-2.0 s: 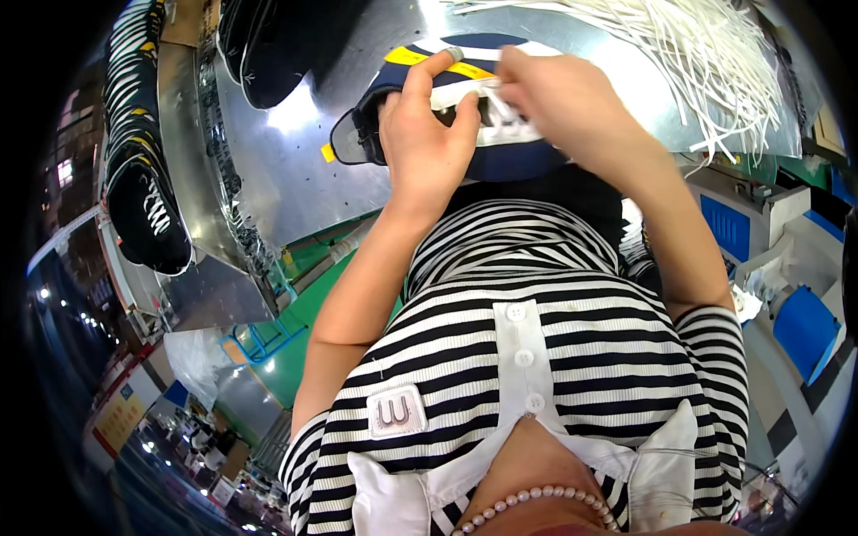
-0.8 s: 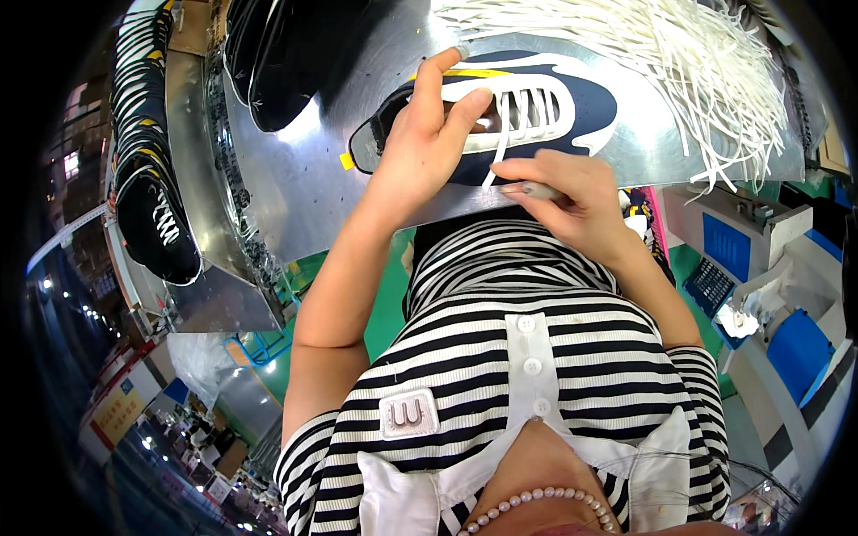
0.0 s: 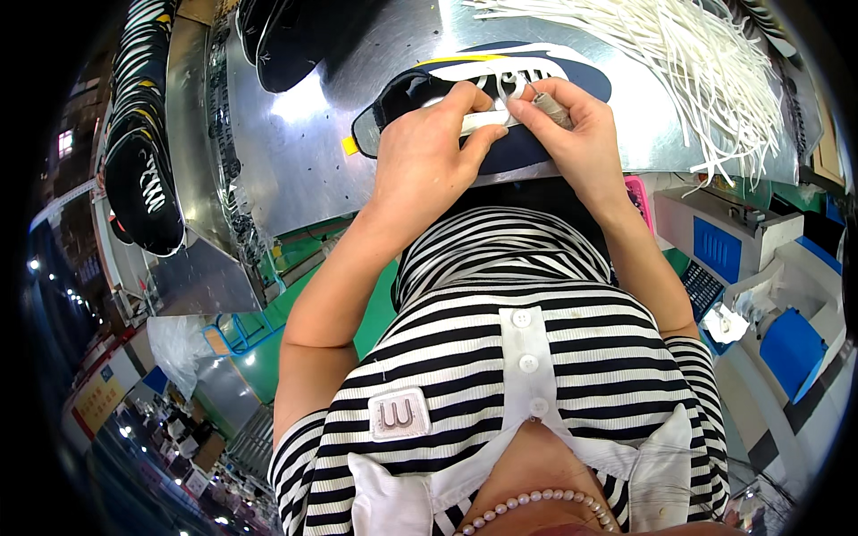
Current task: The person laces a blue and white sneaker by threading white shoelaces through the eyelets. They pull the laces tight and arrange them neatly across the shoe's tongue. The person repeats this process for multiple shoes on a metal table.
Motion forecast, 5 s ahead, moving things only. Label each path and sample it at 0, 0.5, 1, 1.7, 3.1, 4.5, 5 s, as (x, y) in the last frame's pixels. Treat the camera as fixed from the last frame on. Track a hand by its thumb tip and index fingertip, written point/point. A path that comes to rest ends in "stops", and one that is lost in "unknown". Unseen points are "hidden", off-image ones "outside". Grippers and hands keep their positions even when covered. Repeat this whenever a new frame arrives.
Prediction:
navy and white sneaker upper: (485, 107) (489, 99) (486, 116) (361, 154) (214, 71) stops
navy and white sneaker upper: hidden hidden hidden (329, 1) (329, 1) (411, 69) (425, 100)
white shoelace: (516, 88) (525, 92) (522, 114) (413, 126) (223, 79) stops
white shoelace: hidden hidden hidden hidden (592, 74) (812, 285) (499, 77)
lacing hook tool: (550, 107) (541, 142) (559, 60) (472, 88) (616, 86) hidden (535, 79)
left hand: (498, 132)/(479, 111) (502, 142)/(498, 120) (489, 156)/(485, 132) (286, 215)/(301, 168) (263, 79)/(208, 82) (539, 159)/(540, 101) (420, 94)/(407, 111)
right hand: (514, 103)/(517, 97) (531, 142)/(541, 143) (546, 67)/(555, 52) (459, 92)/(462, 78) (610, 98)/(609, 75) unknown

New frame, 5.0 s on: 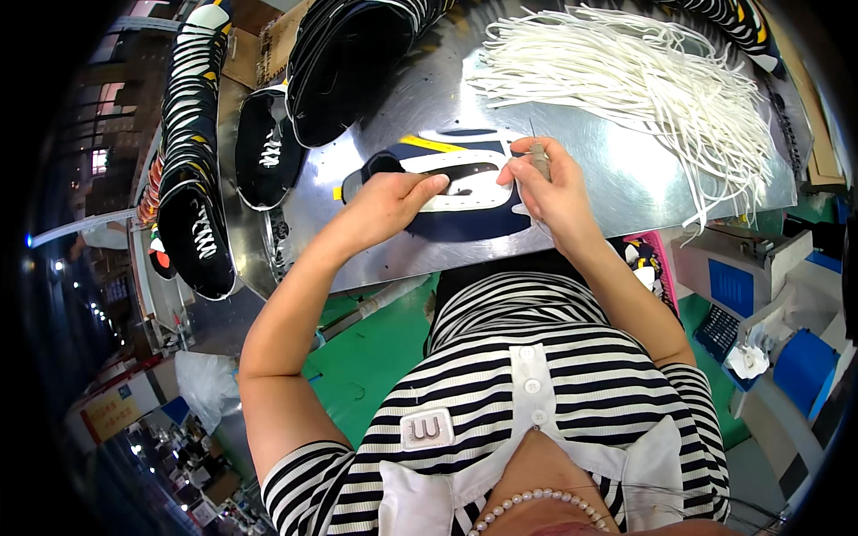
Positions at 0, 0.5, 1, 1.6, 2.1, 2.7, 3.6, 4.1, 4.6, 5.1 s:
navy and white sneaker upper: (449, 185) (465, 165) (467, 180) (454, 205) (458, 164) (450, 120) (469, 175) (471, 171) (471, 173) (445, 178)
white shoelace: (509, 161) (511, 164) (513, 177) (513, 206) (510, 189) (528, 163) (518, 171) (536, 174) (532, 172) (524, 204)
lacing hook tool: (539, 159) (548, 165) (535, 183) (560, 134) (577, 101) (590, 240) (543, 125) (550, 180) (546, 180) (564, 157)
left hand: (445, 179)/(435, 191) (481, 145)/(506, 158) (493, 170)/(498, 166) (503, 200)/(501, 179) (487, 204)/(471, 181) (443, 160)/(428, 139) (501, 182)/(486, 168) (506, 171)/(490, 174) (506, 176)/(493, 171) (476, 203)/(486, 185)
right hand: (513, 163)/(511, 151) (521, 169)/(531, 155) (527, 191)/(535, 176) (524, 181)/(527, 173) (547, 108)/(550, 105) (569, 247)/(571, 244) (515, 136)/(512, 130) (542, 189)/(550, 169) (535, 193)/(549, 170) (593, 196)/(585, 172)

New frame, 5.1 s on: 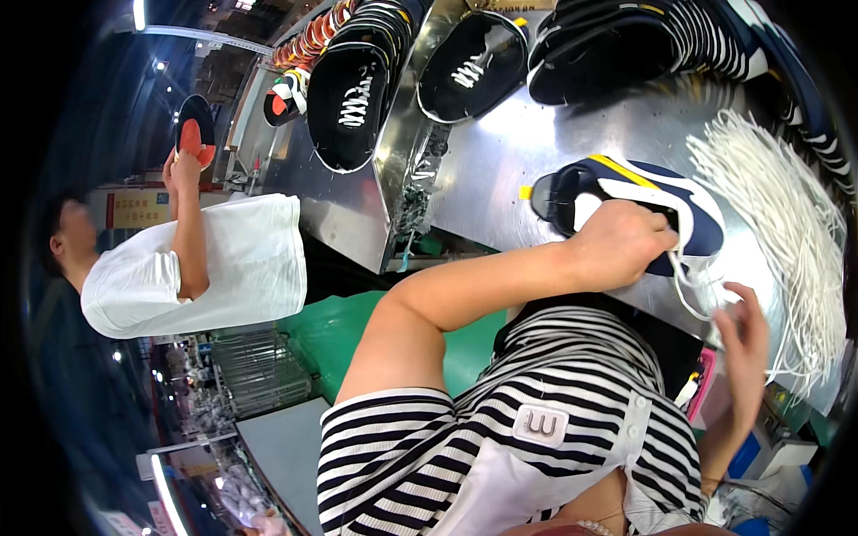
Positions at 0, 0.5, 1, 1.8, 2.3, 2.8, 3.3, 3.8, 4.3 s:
navy and white sneaker upper: (633, 212) (649, 221) (649, 229) (649, 234) (645, 230) (690, 261) (691, 251) (708, 255) (676, 246)
white shoelace: (684, 279) (665, 283) (670, 286) (668, 282) (661, 277) (530, 158) (592, 161) (718, 290) (698, 283)
lacing hook tool: (726, 261) (748, 253) (743, 260) (736, 264) (731, 266) (773, 296) (766, 292) (742, 286) (728, 266)
left hand: (649, 252)/(666, 243) (677, 246)/(656, 258) (678, 265)/(668, 270) (669, 235)/(672, 232) (654, 231)/(654, 225) (374, 101)/(366, 98) (498, 104)/(497, 95) (729, 258)/(734, 253) (712, 238)/(694, 254)
right hand: (723, 306)/(728, 282) (714, 246)/(737, 233) (715, 249)/(736, 239) (713, 252)/(720, 247) (707, 253)/(715, 247) (758, 287)/(760, 275) (753, 283)/(754, 277) (728, 273)/(725, 263) (712, 258)/(723, 245)

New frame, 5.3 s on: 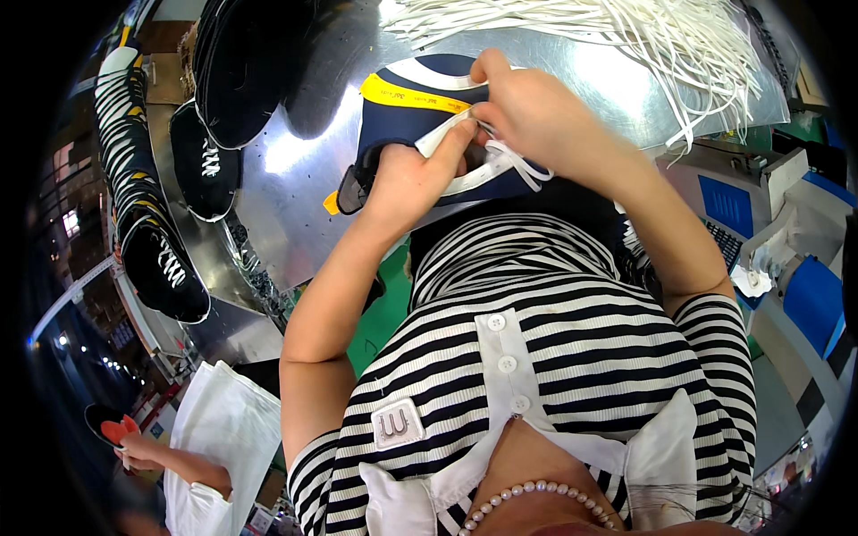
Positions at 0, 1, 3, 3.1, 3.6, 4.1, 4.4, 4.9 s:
navy and white sneaker upper: (442, 131) (446, 129) (419, 148) (419, 149) (431, 150) (418, 161) (419, 156) (429, 147)
white shoelace: (509, 158) (478, 129) (476, 168) (476, 169) (461, 139) (460, 156) (466, 155) (465, 138)
lacing hook tool: hidden hidden (469, 130) (471, 134) (480, 50) (469, 106) (464, 134) (540, 104)
left hand: (469, 126)/(478, 138) (333, 197)/(311, 176) (448, 185)/(439, 186) (443, 190)/(444, 182) (459, 190)/(432, 152) (428, 145)/(393, 125) (426, 146)/(392, 126) (423, 135)/(390, 113)
right hand: (480, 102)/(476, 75) (487, 60)/(493, 47) (458, 150)/(453, 133) (453, 155)/(448, 140) (445, 78)/(436, 64) (458, 129)/(461, 111) (468, 136)/(473, 126) (508, 113)/(509, 96)

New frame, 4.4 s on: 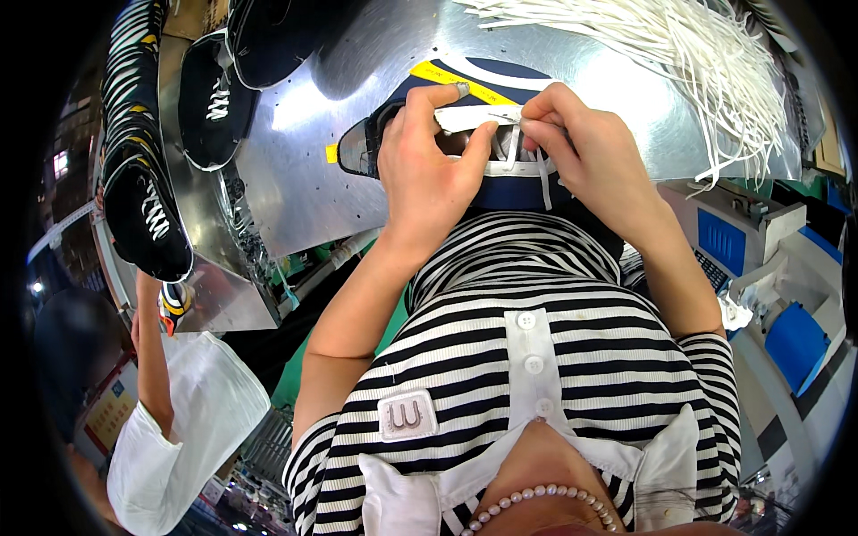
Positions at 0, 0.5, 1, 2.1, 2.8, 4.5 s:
navy and white sneaker upper: (472, 134) (485, 127) (500, 118) (482, 98) (479, 93) (489, 122)
white shoelace: (523, 145) (524, 128) (533, 120) (528, 86) (542, 92) (551, 124)
lacing hook tool: (526, 123) (614, 116) (585, 162) (575, 89) (577, 142) hidden
left hand: (481, 126)/(450, 96) (483, 113)/(451, 83) (504, 179)/(483, 120) (505, 109)/(500, 99) (518, 121)/(493, 105) (518, 163)/(510, 130)
right hand: (530, 126)/(537, 117) (584, 115)/(584, 100) (565, 163)/(577, 151) (545, 90)/(547, 74) (566, 141)/(567, 134) (640, 35)/(630, 19)

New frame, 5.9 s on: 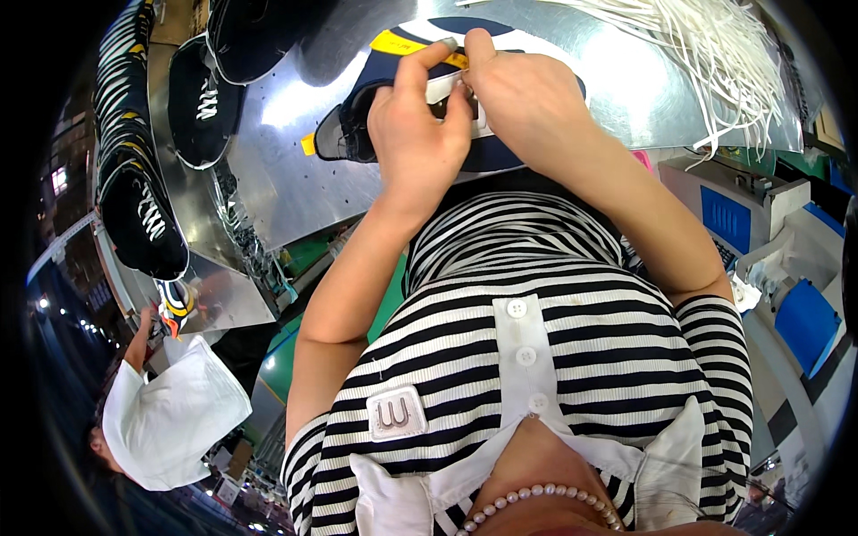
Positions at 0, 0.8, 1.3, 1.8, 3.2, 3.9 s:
navy and white sneaker upper: (449, 94) (449, 98) (458, 83) (452, 96) (457, 111) (367, 158)
white shoelace: (476, 100) (477, 99) (485, 76) (487, 89) (497, 102) (399, 124)
lacing hook tool: hidden (506, 88) (515, 132) (533, 121) (542, 36) (530, 83)
left hand: (465, 91)/(438, 55) (470, 91)/(451, 51) (446, 57)/(412, 32) (458, 128)/(443, 113) (479, 150)/(464, 135) (271, 212)/(288, 170)
right hand: (479, 86)/(491, 67) (491, 95)/(480, 77) (494, 147)/(487, 129) (489, 124)/(495, 124) (530, 45)/(536, 34) (517, 86)/(515, 66)

